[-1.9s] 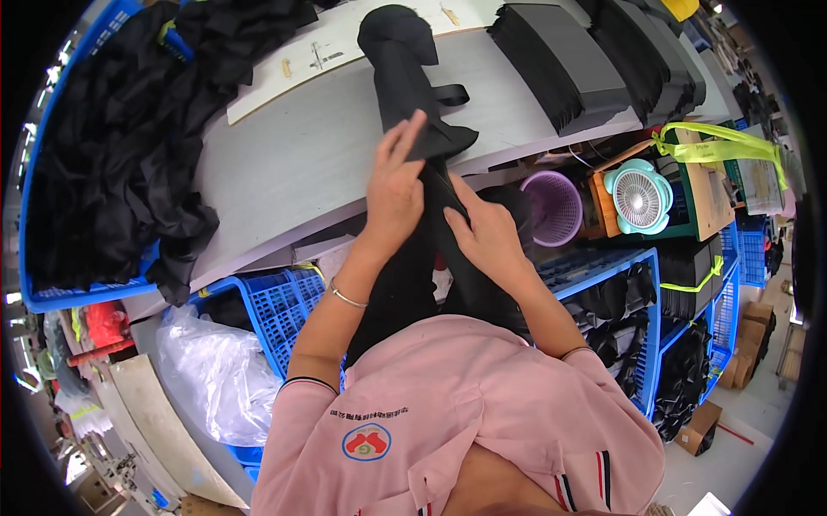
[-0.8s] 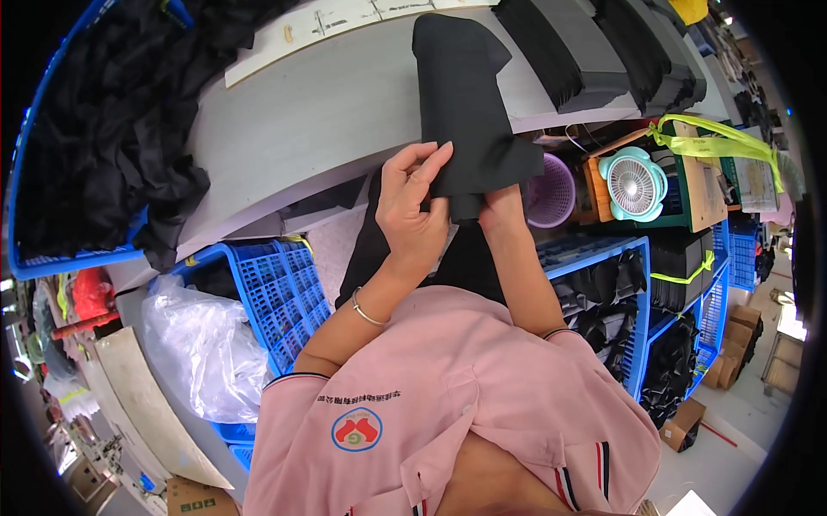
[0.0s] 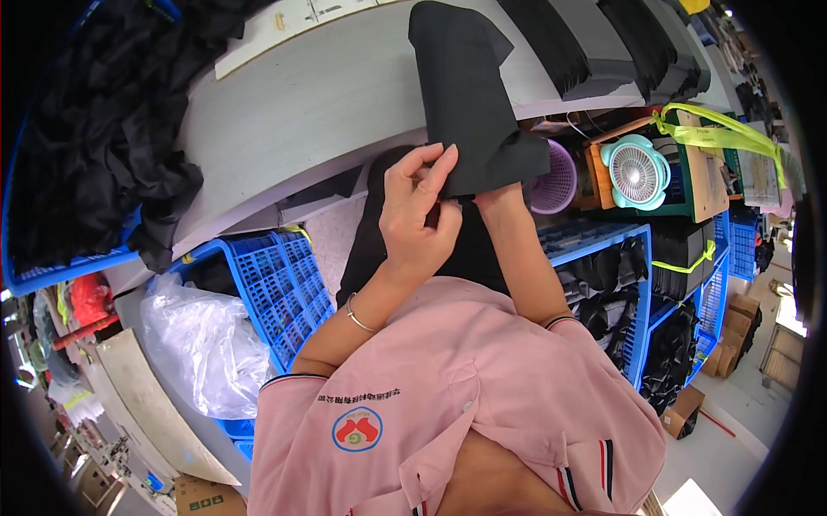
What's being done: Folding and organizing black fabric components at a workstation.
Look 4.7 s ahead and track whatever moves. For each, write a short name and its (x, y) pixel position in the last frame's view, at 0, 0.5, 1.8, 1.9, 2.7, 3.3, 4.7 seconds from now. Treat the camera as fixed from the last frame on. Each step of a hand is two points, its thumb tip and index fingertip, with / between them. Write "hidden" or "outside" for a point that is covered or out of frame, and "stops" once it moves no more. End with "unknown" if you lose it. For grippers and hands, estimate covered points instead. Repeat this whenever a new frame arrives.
black fabric sleeve with strap: (469, 103) (421, 97) (380, 84) (382, 82) (374, 121) (419, 184) (410, 189)
left hand: (440, 196)/(454, 153) (364, 186)/(365, 157) (372, 145)/(358, 120) (378, 148)/(368, 122) (320, 150)/(323, 142) (371, 179)/(391, 171) (390, 196)/(386, 176)
right hand: (492, 117)/(468, 106) (428, 140)/(427, 115) (385, 160)/(376, 145) (387, 161)/(378, 146) (385, 211)/(372, 189) (464, 183)/(454, 184) (454, 209)/(441, 205)

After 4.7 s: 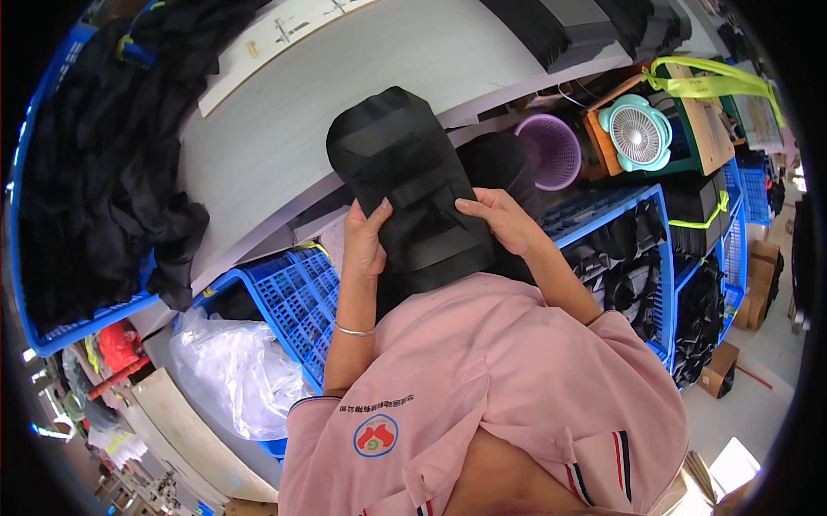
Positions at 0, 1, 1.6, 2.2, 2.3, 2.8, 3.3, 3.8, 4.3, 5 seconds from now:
black fabric sleeve with strap: (411, 191) (417, 195) (361, 166) (418, 187) (456, 194) (532, 184) (618, 371) hidden hidden hidden
black fabric sleeve with strap: hidden hidden hidden hidden hidden hidden hidden hidden (185, 71) (350, 81)
left hand: (392, 201)/(385, 182) (415, 219)/(407, 195) (355, 189)/(339, 165) (410, 210)/(399, 176) (426, 211)/(418, 177) (497, 200)/(487, 167) (462, 229)/(455, 205) (405, 198)/(406, 184) (224, 96)/(224, 86) (310, 111)/(272, 104)
right hand: (457, 203)/(444, 202) (452, 178)/(468, 176) (493, 221)/(497, 193) (490, 244)/(493, 223) (505, 220)/(516, 211) (558, 239)/(543, 214) (602, 376)/(605, 377) (576, 270)/(589, 264) (533, 182)/(536, 168) (433, 171)/(437, 137)

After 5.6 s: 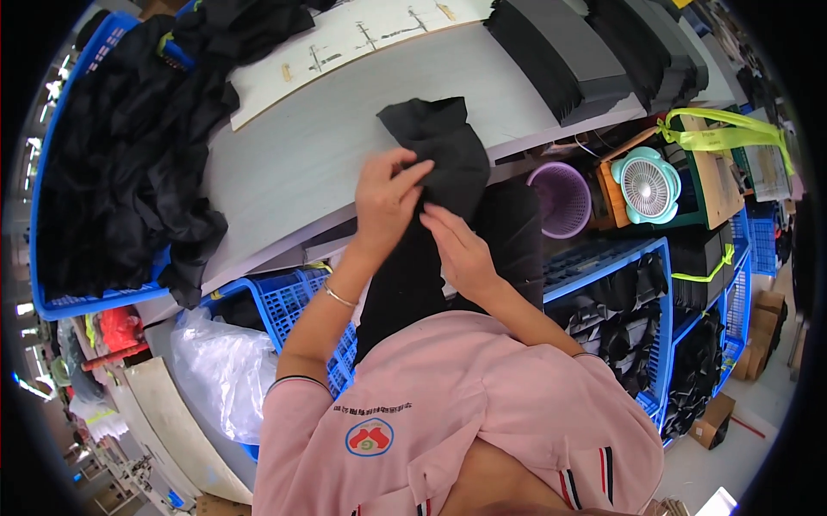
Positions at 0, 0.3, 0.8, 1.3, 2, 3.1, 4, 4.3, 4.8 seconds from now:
black fabric sleeve with strap: (442, 155) (447, 176) (506, 242) (515, 206) (508, 183) (433, 254) (459, 315) (468, 286) (392, 272)
left hand: (414, 192)/(428, 168) (475, 251)/(490, 231) (464, 221)/(444, 197) (470, 218)/(432, 178) (490, 254)/(496, 232) (412, 197)/(409, 200) (442, 320)/(462, 302) (464, 305)/(475, 277) (406, 172)/(395, 151)
right hand: (435, 238)/(430, 225) (439, 206)/(436, 185) (477, 188)/(467, 160) (471, 178)/(469, 159) (469, 153)/(467, 137) (467, 213)/(457, 203) (412, 252)/(421, 269) (417, 286)/(420, 296) (419, 254)/(417, 258)

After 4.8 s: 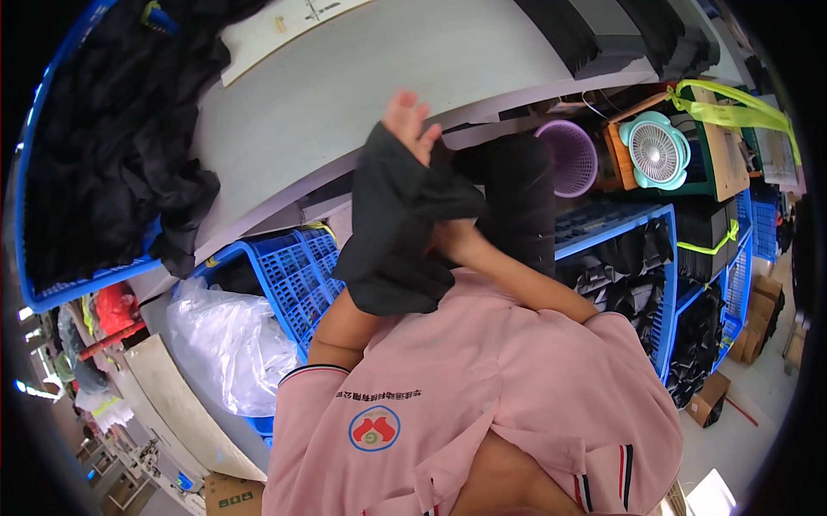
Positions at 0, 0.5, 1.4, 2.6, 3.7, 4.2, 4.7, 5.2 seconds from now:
black fabric sleeve with strap: (398, 222) (399, 229) (406, 189) (373, 145) (410, 77) (385, 70) (394, 48) (384, 45)
dark gray foam insert: (605, 15) (605, 15) (605, 15) (605, 15) (605, 15) (605, 15) (605, 15) (582, 2)
left hand: (414, 113)/(399, 94) (422, 149)/(406, 123) (435, 210)/(434, 169) (345, 174)/(350, 153) (374, 100)/(394, 79) (382, 96)/(367, 80) (350, 99)/(332, 74) (364, 104)/(311, 82)
right hand: (426, 204)/(423, 209) (446, 198)/(448, 186) (476, 169)/(493, 119) (470, 136)/(476, 130) (445, 94)/(443, 85) (425, 67)/(434, 68) (473, 81)/(475, 46) (580, 13)/(593, 7)

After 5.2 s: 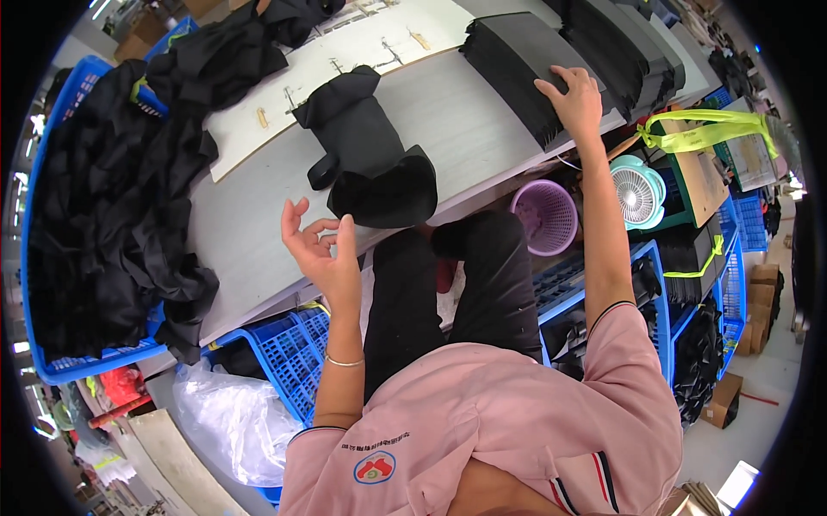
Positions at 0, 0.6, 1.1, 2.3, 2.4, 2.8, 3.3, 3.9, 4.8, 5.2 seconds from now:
black fabric sleeve with strap: (364, 148) (364, 148) (364, 148) (364, 148) (364, 148) (372, 144) (465, 191) (478, 203) (461, 190) (402, 182)
dark gray foam insert: (545, 58) (494, 200) (508, 287) (464, 255) (457, 251) (419, 219) (450, 243) (484, 270) hidden hidden
left hand: (347, 219)/(297, 200) (460, 254)/(482, 247) (480, 266)/(516, 265) (365, 237)/(361, 228) (362, 234)/(353, 224) (377, 224)/(387, 170) (449, 306)/(444, 256) (457, 289)/(470, 255) (436, 292)/(439, 256) (366, 266)/(358, 243)
right hand: (543, 82)/(556, 71) (498, 261)/(502, 255) (526, 321)/(519, 325) (491, 305)/(488, 280) (490, 298)/(488, 273) (458, 281)/(455, 243) (472, 219)/(460, 190) (498, 215)/(470, 198) (479, 201)/(458, 185) (414, 225)/(398, 207)

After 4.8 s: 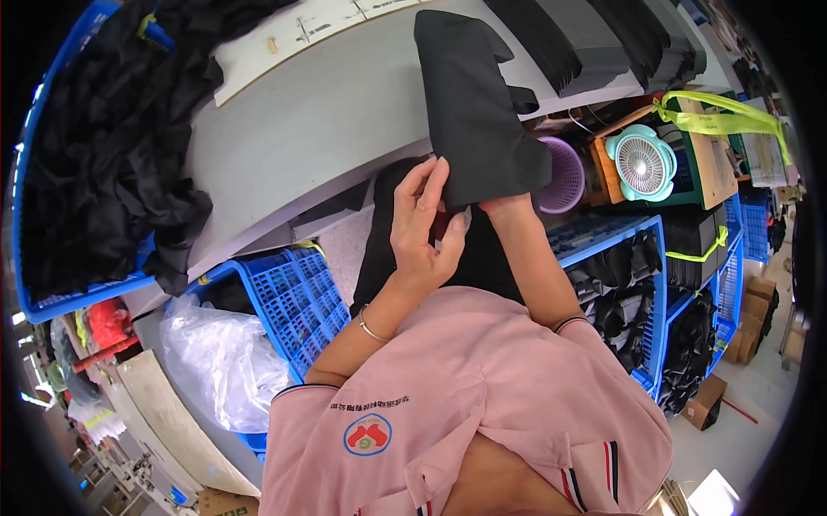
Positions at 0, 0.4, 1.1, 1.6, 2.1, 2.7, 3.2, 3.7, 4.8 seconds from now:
black fabric sleeve with strap: (476, 114) (414, 104) (435, 82) (412, 111) (392, 174) (417, 214) (419, 211) (416, 213) (436, 224)
left hand: (442, 210)/(449, 166) (369, 184)/(362, 162) (417, 189)/(419, 191) (375, 185)/(364, 176) (372, 187)/(371, 174) (359, 208)/(396, 197) (377, 208)/(405, 200) (402, 203)/(388, 176) (391, 215)/(408, 197)
right hand: (493, 128)/(472, 112) (424, 145)/(407, 128) (409, 162)/(405, 140) (392, 186)/(398, 172) (399, 269)/(396, 265) (449, 204)/(435, 201) (436, 205)/(425, 184) (424, 213)/(424, 201) (456, 210)/(454, 191)

